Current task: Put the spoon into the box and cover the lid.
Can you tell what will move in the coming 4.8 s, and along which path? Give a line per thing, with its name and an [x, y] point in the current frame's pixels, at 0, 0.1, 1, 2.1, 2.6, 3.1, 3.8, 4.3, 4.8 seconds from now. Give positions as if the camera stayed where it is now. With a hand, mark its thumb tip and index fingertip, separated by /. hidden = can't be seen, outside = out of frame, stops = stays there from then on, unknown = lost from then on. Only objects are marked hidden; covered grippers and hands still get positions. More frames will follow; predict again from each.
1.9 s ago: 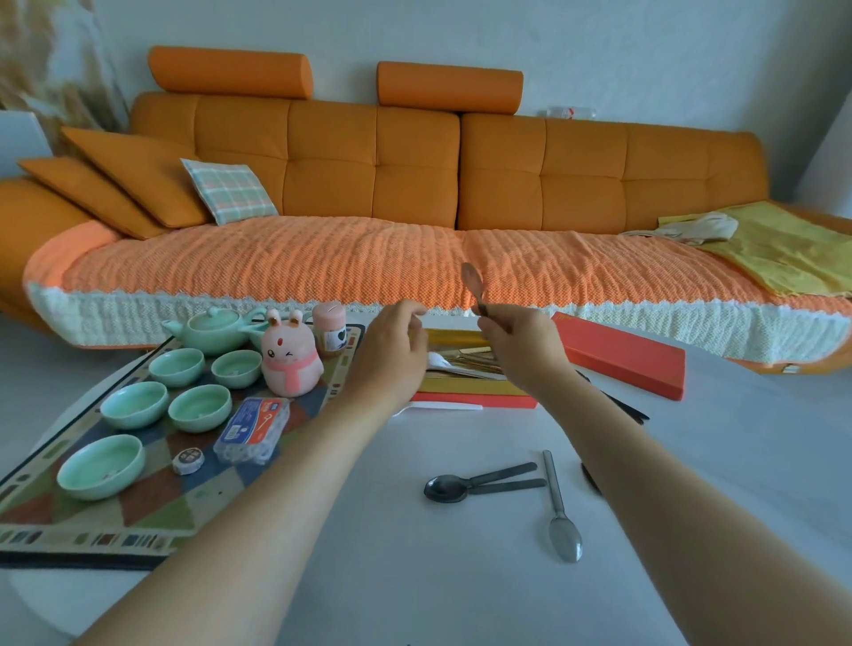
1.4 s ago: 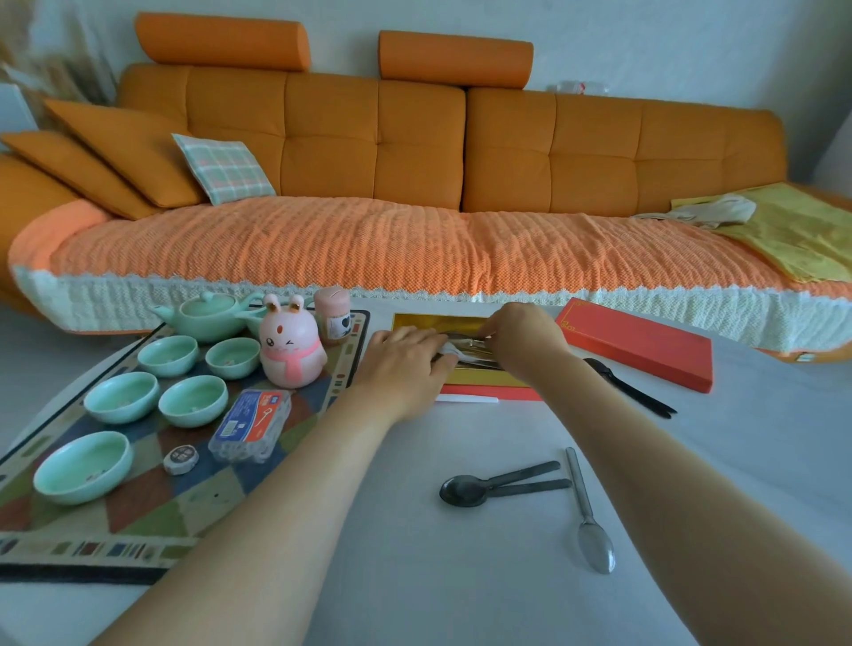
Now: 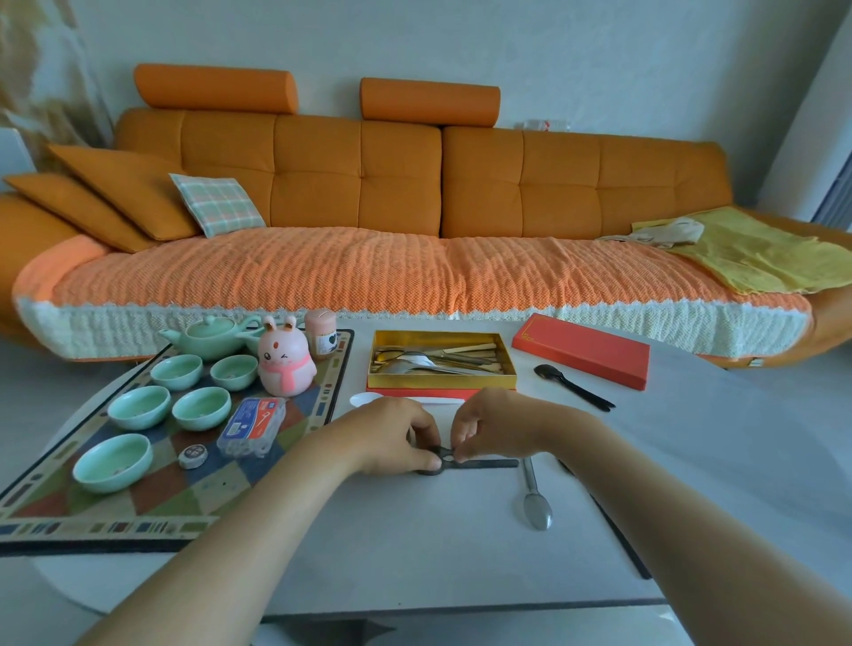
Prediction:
dark gray plastic spoon: [449, 454] [441, 434] [444, 348] [454, 357] [454, 357] hidden hidden hidden hidden
dark gray plastic spoon: [473, 464] [473, 464] [473, 464] [457, 464] [442, 438] [454, 353] [439, 353] hidden hidden
left hand: [444, 458]/[444, 450] [439, 437]/[447, 435] [430, 370]/[423, 346] [456, 439]/[444, 434] [434, 436]/[436, 429] [413, 359]/[423, 351] [429, 380]/[426, 350] [401, 378]/[402, 362] [389, 409]/[388, 397]
right hand: [451, 454]/[449, 452] [451, 441]/[452, 441] [468, 341]/[441, 341] [450, 461]/[449, 455] [451, 441]/[452, 441] [469, 352]/[445, 350] [455, 351]/[435, 353] [444, 369]/[423, 377] [423, 411]/[409, 400]

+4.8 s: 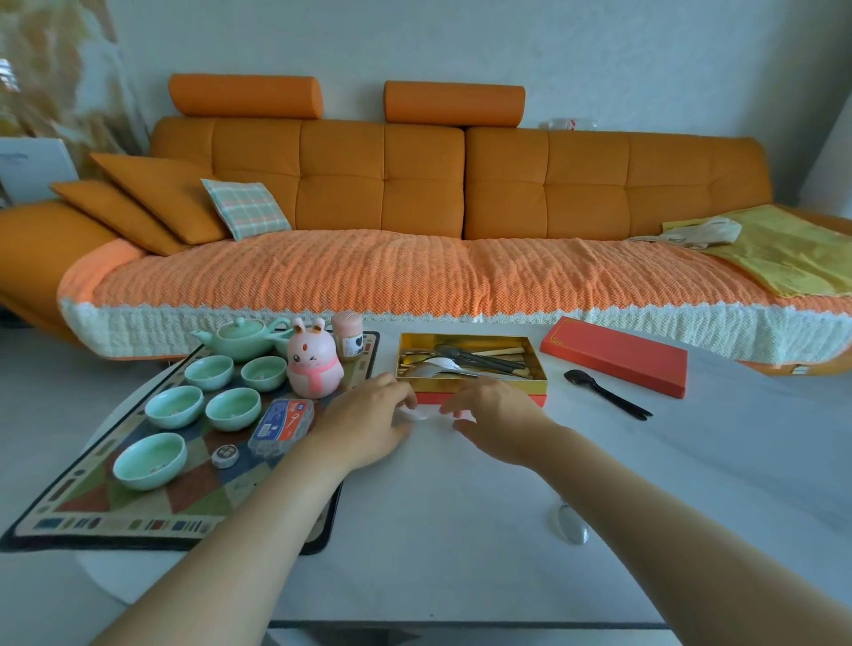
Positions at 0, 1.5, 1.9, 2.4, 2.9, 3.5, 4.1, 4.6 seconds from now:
white plastic spoon: [429, 414] [458, 350] stops
small black plastic spoon: [610, 393] [610, 393] [610, 393] [608, 410] [567, 367] [488, 355] [501, 359] [481, 362]
small black plastic spoon: [610, 397] [610, 397] [610, 397] [610, 397] [610, 397] [610, 397] [600, 403] [595, 407]
left hand: [417, 413]/[416, 401] [458, 380]/[452, 351] [520, 389]/[518, 356] [563, 403]/[565, 374] [539, 363]/[554, 348] [461, 364]/[461, 340] [486, 381]/[474, 346] [543, 396]/[546, 378]
right hand: [451, 416]/[437, 405] [485, 361]/[471, 370] [590, 377]/[568, 363] [602, 408]/[594, 411] [554, 369]/[546, 365] [508, 354]/[482, 351] [535, 367]/[504, 356] [587, 412]/[584, 404]

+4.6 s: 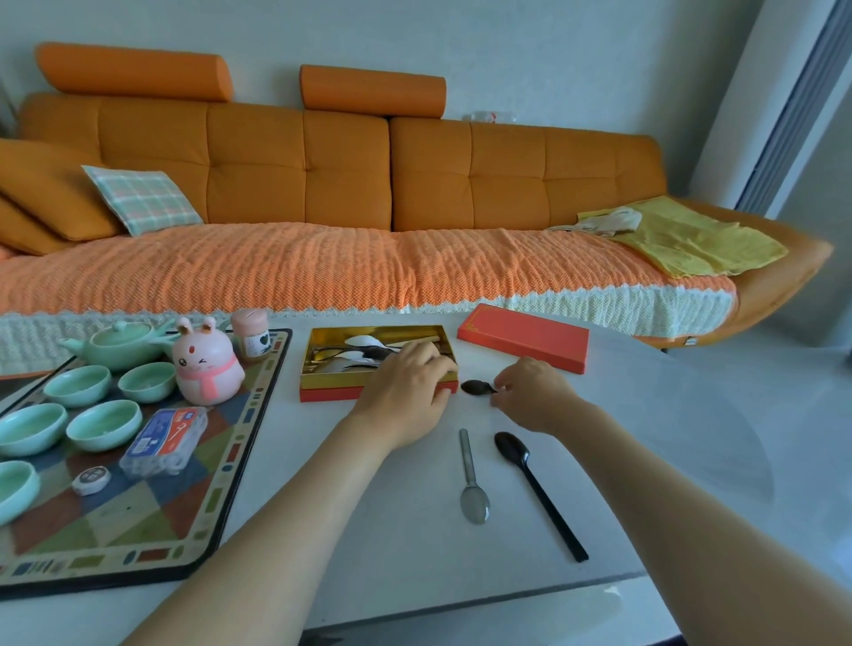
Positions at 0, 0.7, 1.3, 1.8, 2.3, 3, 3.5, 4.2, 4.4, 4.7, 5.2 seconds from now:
small black plastic spoon: [493, 389] [448, 356] [388, 345] [398, 351] [402, 355] [402, 355] hidden hidden hidden hidden hidden
clear gray plastic spoon: [470, 477] [470, 477] [470, 477] [470, 477] [470, 477] [398, 413] [374, 348] [364, 353] hidden hidden hidden
long black plastic spoon: [541, 493] [541, 493] [541, 493] [541, 493] [541, 493] [541, 493] [541, 493] [541, 493] [541, 493] [541, 493] [544, 474]
left hand: [449, 383]/[453, 364] [437, 359]/[451, 339] [369, 350]/[374, 329] [379, 370]/[375, 342] [426, 408]/[428, 408] [374, 414]/[391, 412] [353, 350]/[354, 331] [362, 368]/[351, 339] [366, 367]/[354, 334] [415, 378]/[409, 349] [480, 435]/[483, 403]
right hand: [496, 394]/[495, 387] [473, 357]/[454, 353] [420, 345]/[398, 341] [428, 357]/[395, 356] [470, 436]/[432, 434] [420, 412]/[416, 414] [397, 344]/[380, 337] [383, 354]/[369, 358] [399, 354]/[379, 342] [453, 368]/[436, 373] [501, 465]/[485, 426]

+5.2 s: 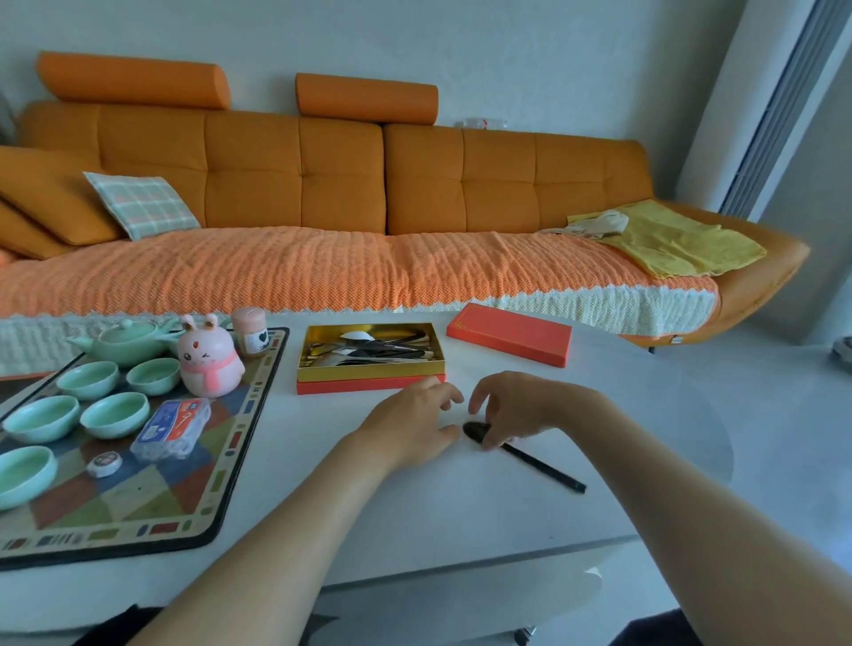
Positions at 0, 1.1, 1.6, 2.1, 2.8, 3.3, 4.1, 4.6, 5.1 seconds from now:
long black plastic spoon: [523, 457] [394, 347] [368, 335] [396, 337] hidden hidden hidden hidden hidden
red box lid: [510, 332] [510, 332] [510, 332] [510, 332] [516, 328] [496, 310] [365, 335] [369, 345] [371, 347]
left hand: [464, 421]/[467, 392] [363, 351]/[367, 331] [353, 347]/[351, 329] [374, 343]/[374, 319] [492, 328]/[468, 311] [467, 303]/[455, 293] [319, 362]/[312, 335] [327, 361]/[320, 340] [337, 338]/[325, 319]
right hand: [484, 448]/[470, 414] [416, 349]/[396, 347] [402, 328]/[378, 328] [430, 333]/[406, 324] [532, 356]/[550, 335] [524, 332]/[532, 309] [404, 356]/[405, 327] [414, 346]/[423, 329] [403, 342]/[414, 320]

